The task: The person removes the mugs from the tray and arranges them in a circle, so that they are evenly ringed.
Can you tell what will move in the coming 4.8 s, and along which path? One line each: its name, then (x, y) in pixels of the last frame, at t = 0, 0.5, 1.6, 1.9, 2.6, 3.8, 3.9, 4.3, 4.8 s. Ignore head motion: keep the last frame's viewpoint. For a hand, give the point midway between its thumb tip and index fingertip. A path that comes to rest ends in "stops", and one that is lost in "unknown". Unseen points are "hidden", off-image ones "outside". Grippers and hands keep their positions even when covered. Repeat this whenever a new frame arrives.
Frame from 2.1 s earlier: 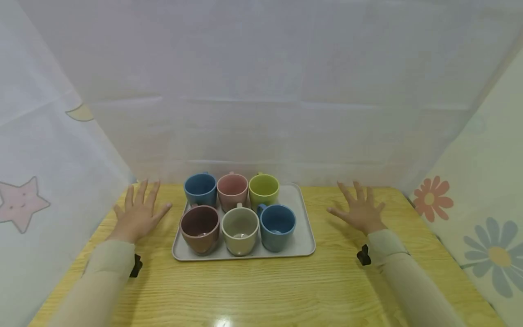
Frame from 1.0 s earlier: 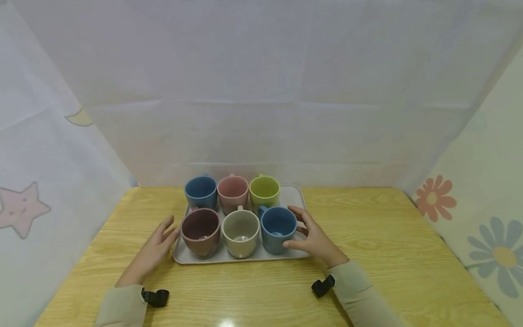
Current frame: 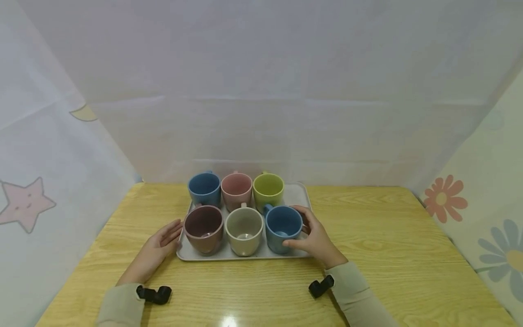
blue mug: (284, 228) (290, 227) (339, 205) (359, 197) (384, 190) (388, 194) stops
right hand: (279, 224) (286, 222) (338, 200) (357, 193) (385, 184) (390, 188) (391, 188) (392, 188) (354, 186)

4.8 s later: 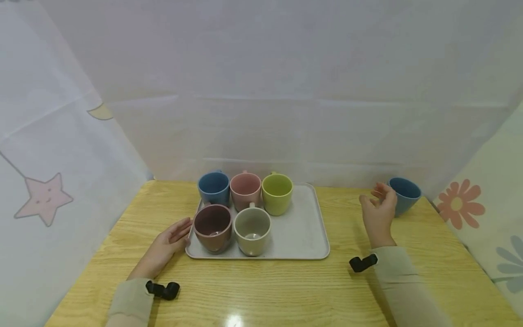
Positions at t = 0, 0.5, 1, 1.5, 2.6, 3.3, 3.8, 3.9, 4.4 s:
lime green mug: (277, 193) (277, 193) (277, 193) (277, 194) (283, 196) (315, 196) (338, 194) (343, 195) (358, 197)
right hand: (364, 189) (308, 189) (281, 191) (274, 189) (280, 190) (312, 191) (337, 190) (342, 190) (357, 191)

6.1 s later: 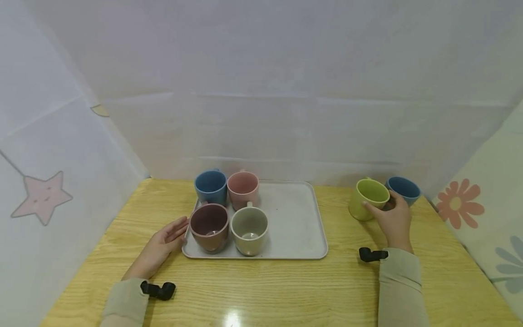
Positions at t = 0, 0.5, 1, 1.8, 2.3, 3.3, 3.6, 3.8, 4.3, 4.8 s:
light grey mug: (249, 230) (249, 230) (249, 230) (249, 230) (249, 230) (250, 230) (251, 230) (253, 231) (269, 230) (295, 224)
right hand: (369, 196) (375, 196) (372, 184) (294, 198) (260, 219) (244, 227) (245, 227) (247, 227) (262, 226) (291, 219)

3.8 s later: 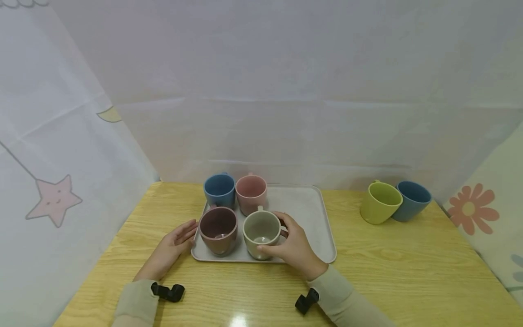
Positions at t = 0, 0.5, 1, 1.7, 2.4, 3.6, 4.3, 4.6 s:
light grey mug: (261, 234) (277, 234) (303, 227) (337, 224) (356, 226) (373, 227) stops
right hand: (256, 230) (271, 229) (299, 222) (336, 217) (356, 218) (374, 223) (379, 224) (388, 216)

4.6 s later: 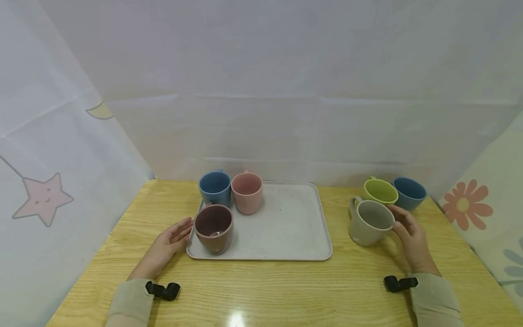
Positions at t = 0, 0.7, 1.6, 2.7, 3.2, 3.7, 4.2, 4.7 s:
pink mug: (247, 193) (247, 193) (247, 193) (247, 193) (249, 195) (254, 204) (269, 208) (293, 201)
right hand: (384, 213) (369, 207) (262, 193) (243, 186) (244, 189) (249, 196) (265, 199) (291, 194)

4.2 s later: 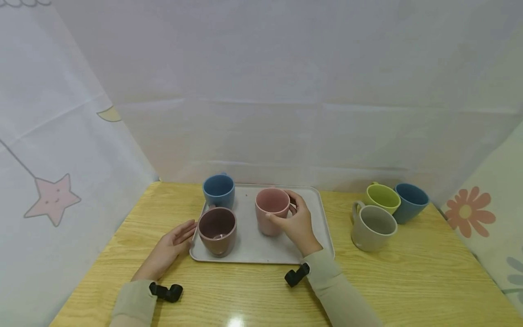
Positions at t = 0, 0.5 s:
pink mug: (272, 211) (297, 204)
right hand: (269, 202) (294, 198)

